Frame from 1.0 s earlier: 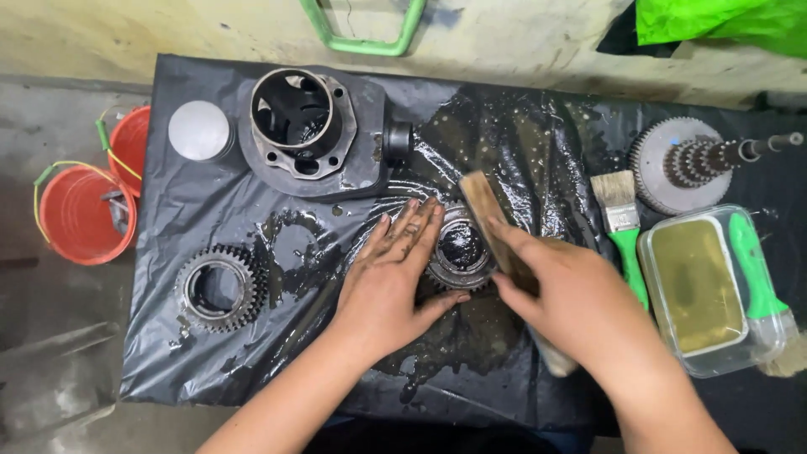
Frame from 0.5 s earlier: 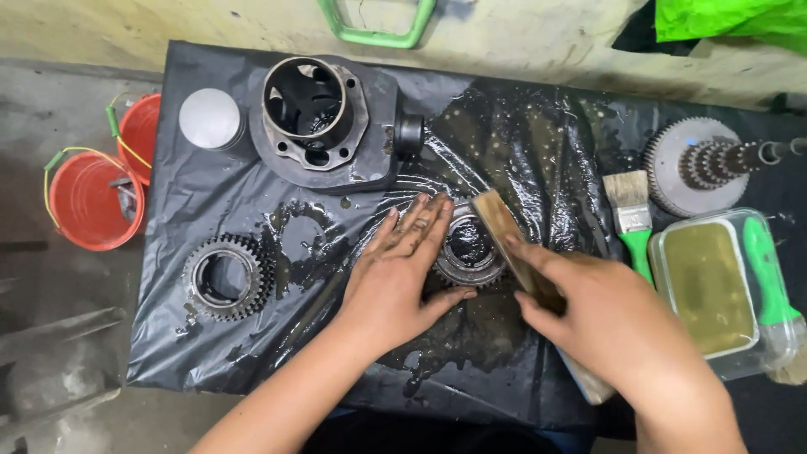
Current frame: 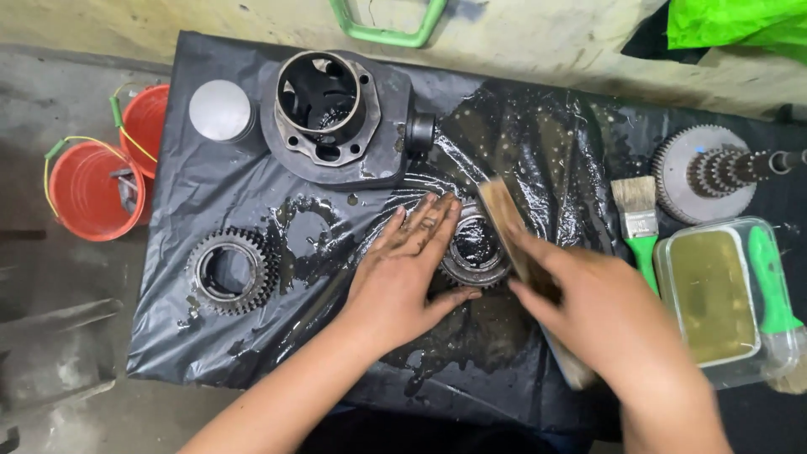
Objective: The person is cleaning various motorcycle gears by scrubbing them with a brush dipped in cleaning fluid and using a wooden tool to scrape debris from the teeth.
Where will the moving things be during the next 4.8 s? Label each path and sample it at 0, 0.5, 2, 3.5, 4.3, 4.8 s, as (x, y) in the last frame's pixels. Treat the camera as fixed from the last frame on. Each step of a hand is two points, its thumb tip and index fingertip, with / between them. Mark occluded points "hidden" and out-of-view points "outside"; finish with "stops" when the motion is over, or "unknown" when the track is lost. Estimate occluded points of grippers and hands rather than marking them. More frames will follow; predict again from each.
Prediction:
wooden-handled scrub brush: (536, 282) (509, 244) (527, 287) (535, 297) (511, 255) (540, 298)
right hand: (513, 287)/(511, 230) (494, 261)/(497, 199) (510, 291)/(524, 244) (512, 296)/(520, 251) (496, 265)/(500, 214) (512, 292)/(525, 241)

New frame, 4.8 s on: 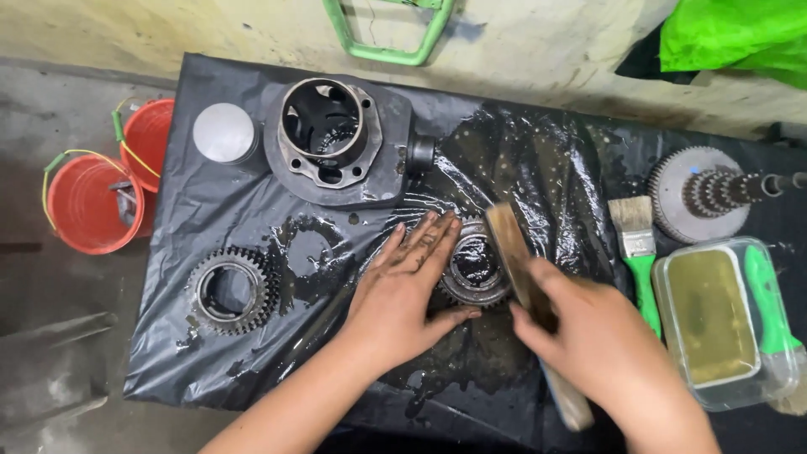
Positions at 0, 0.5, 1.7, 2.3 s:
wooden-handled scrub brush: (538, 317) (545, 342) (525, 311) (535, 337)
right hand: (511, 311)/(523, 260) (513, 330)/(522, 272) (504, 309)/(515, 265) (511, 327)/(518, 274)

